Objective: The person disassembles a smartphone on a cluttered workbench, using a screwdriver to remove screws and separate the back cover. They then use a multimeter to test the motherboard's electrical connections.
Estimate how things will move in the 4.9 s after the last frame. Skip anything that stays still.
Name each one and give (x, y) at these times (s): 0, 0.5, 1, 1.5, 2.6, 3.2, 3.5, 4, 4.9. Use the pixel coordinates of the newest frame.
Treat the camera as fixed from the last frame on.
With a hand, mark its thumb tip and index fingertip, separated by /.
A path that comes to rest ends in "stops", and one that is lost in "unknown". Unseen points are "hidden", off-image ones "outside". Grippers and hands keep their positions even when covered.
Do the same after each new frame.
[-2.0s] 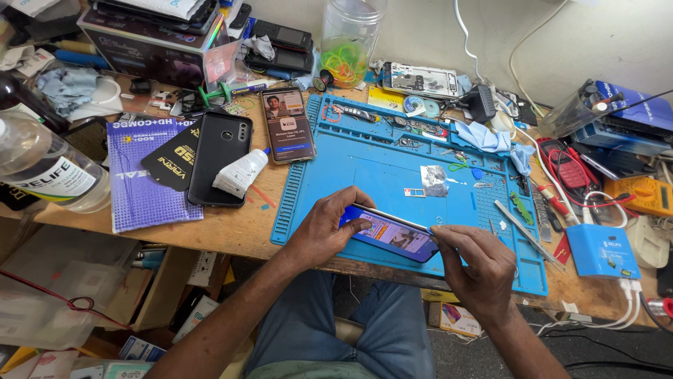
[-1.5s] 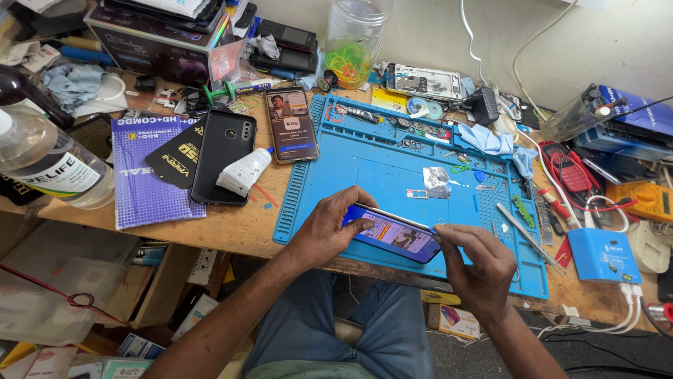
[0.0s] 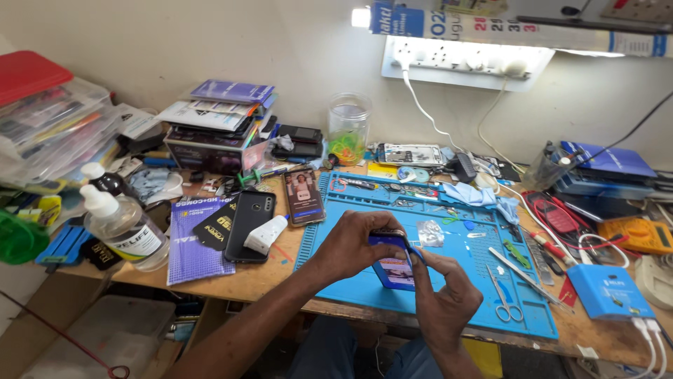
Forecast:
smartphone: (394, 261) (408, 271) (412, 272) (414, 271) (426, 276) (422, 274) (422, 264) (430, 267) (431, 282)
blue pry pick: (416, 254) (431, 258) (433, 256) (436, 252) (445, 260) (449, 260) (450, 260) (452, 260) (460, 276)
left hand: (406, 254)/(402, 236) (422, 267)/(416, 247) (423, 269)/(418, 249) (425, 268)/(420, 247) (440, 283)/(444, 266) (440, 276)/(439, 259) (452, 281)/(455, 276) (432, 285)/(442, 252) (433, 299)/(438, 280)
right hand: (414, 257)/(423, 250) (428, 263)/(438, 262) (431, 262)/(441, 262) (436, 259)/(442, 256) (455, 269)/(453, 253) (445, 269)/(439, 256) (432, 269)/(426, 258) (455, 271)/(461, 258) (457, 278)/(464, 277)

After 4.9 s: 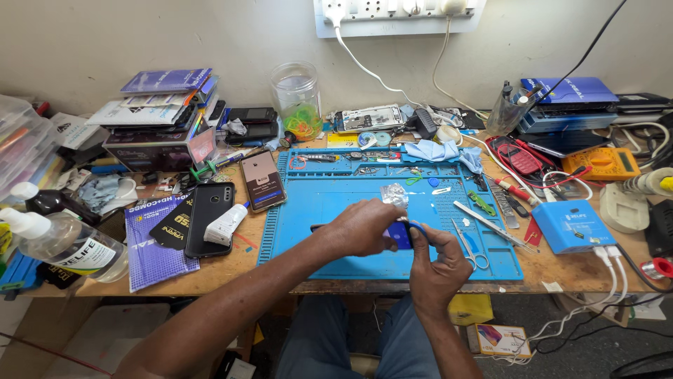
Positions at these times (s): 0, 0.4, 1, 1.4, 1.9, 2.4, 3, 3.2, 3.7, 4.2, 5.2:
smartphone: (391, 236) (391, 236) (394, 234) (373, 235) (375, 238) (372, 239) (370, 238) (368, 237) (369, 236) (380, 238) (332, 235)
blue pry pick: (415, 226) (427, 230) (422, 230) (423, 232) (427, 227) (425, 237) (421, 234) (419, 233) (416, 231) hidden hidden
left hand: (394, 252)/(398, 232) (396, 252)/(402, 225) (396, 251)/(399, 228) (395, 252)/(397, 232) (394, 257)/(398, 235) (392, 257)/(395, 236) (392, 258)/(398, 237) (390, 258)/(396, 237) (390, 254)/(398, 235) (363, 246)/(364, 227) (343, 239)/(344, 232)
right hand: (413, 229)/(419, 227) (425, 233)/(429, 228) (419, 233)/(425, 231) (420, 236)/(426, 233) (427, 227)/(433, 225) (425, 241)/(429, 233) (422, 238)/(428, 234) (421, 239)/(427, 232) (418, 235)/(424, 229) (423, 238)/(422, 228) (339, 231)/(336, 226)

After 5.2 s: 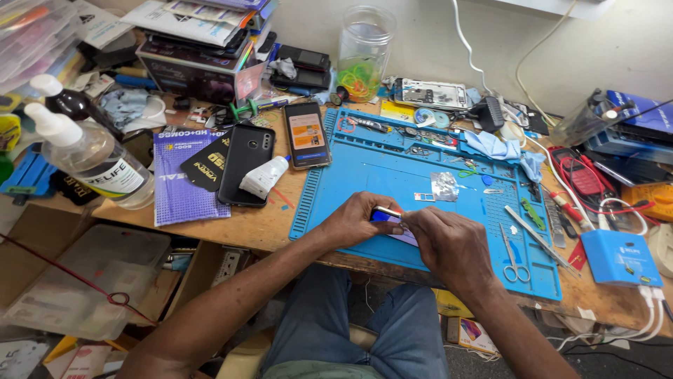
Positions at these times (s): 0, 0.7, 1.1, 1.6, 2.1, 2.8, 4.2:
smartphone: (395, 225) (404, 221) (422, 220) (426, 225) (418, 236) (403, 209) (397, 171)
phone back cover: hidden hidden hidden hidden hidden (421, 219) (411, 192)
blue pry pick: hidden hidden (464, 207) (460, 212) (462, 217) stops
left hand: (402, 231)/(403, 224) (411, 225)/(413, 209) (444, 222)/(444, 196) (445, 230)/(444, 208) (440, 230)/(447, 203) (390, 197)/(392, 179) (393, 192)/(400, 145)
right hand: (411, 225)/(409, 220) (410, 210)/(416, 199) (463, 217)/(473, 213) (468, 224)/(477, 216) (449, 223)/(445, 212) (431, 256)/(423, 238) (390, 202)/(379, 177)

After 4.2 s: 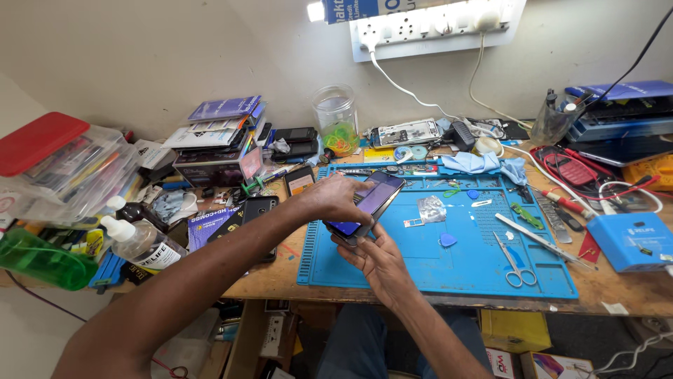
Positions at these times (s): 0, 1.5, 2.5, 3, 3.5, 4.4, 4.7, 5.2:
smartphone: (366, 205) (354, 203) (343, 209) (343, 209) (348, 211) (348, 200) (350, 206) (357, 204)
phone back cover: (363, 219) (340, 239) stops
left hand: (365, 224)/(370, 184) (342, 219)/(349, 203) (329, 204)/(349, 213) (332, 206)/(349, 215) (337, 208)/(349, 214) (353, 232)/(347, 187) (366, 233)/(350, 185) (375, 239)/(357, 187)
right hand: (360, 233)/(352, 215) (393, 233)/(394, 220) (379, 210)/(375, 198) (369, 209)/(370, 190) (373, 208)/(373, 189) (360, 209)/(356, 202) (367, 209)/(366, 202) (371, 211)/(368, 205)

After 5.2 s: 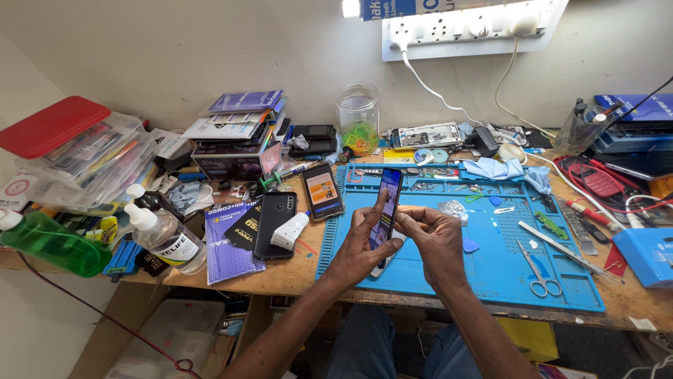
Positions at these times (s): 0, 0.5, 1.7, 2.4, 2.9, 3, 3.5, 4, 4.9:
smartphone: (386, 208) (390, 210) (395, 213) (441, 269) (419, 271) (418, 271) (419, 271) (418, 266) (323, 211)
phone back cover: (385, 256) (385, 256) (385, 256) (374, 227) (370, 223) stops
left hand: (403, 245)/(385, 191) (411, 245)/(389, 190) (402, 240)/(388, 202) (368, 254)/(357, 217) (388, 294)/(392, 236) (389, 291)/(388, 233) (384, 291)/(382, 232) (389, 288)/(390, 230) (284, 220)/(282, 206)
right hand: (399, 216)/(396, 210) (406, 217)/(401, 210) (401, 265)/(411, 241) (469, 310)/(474, 267) (451, 304)/(445, 261) (446, 304)/(440, 255) (483, 289)/(473, 255) (482, 280)/(485, 247) (457, 289)/(452, 241)

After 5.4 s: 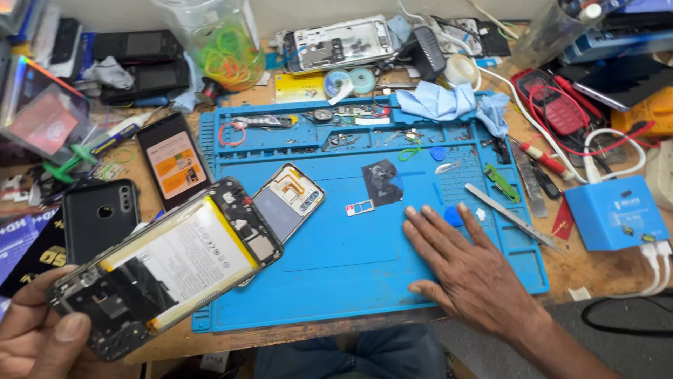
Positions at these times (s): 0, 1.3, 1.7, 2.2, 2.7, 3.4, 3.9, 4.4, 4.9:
smartphone: (166, 270) (165, 287) (208, 282) (364, 255) (363, 262) (369, 253) (369, 253) (369, 253) (361, 243)
red and cream screwdriver: (544, 159) (544, 159) (544, 159) (544, 159) (544, 159) (561, 151) outside (405, 277) (361, 272)
left hand: (83, 313)/(70, 279) (71, 348)/(59, 302) (119, 319)/(114, 272) (322, 286)/(315, 227) (323, 304)/(308, 232) (311, 285)/(296, 245) outside (316, 313)/(315, 281) (316, 296)/(319, 270)
right hand: (407, 287)/(407, 221) (465, 231)/(456, 190) (392, 299)/(382, 263) (471, 266)/(479, 243) (532, 223)/(535, 206) (561, 158)/(565, 154) (457, 370)/(440, 353) (384, 286)/(413, 247) (341, 286)/(350, 250)

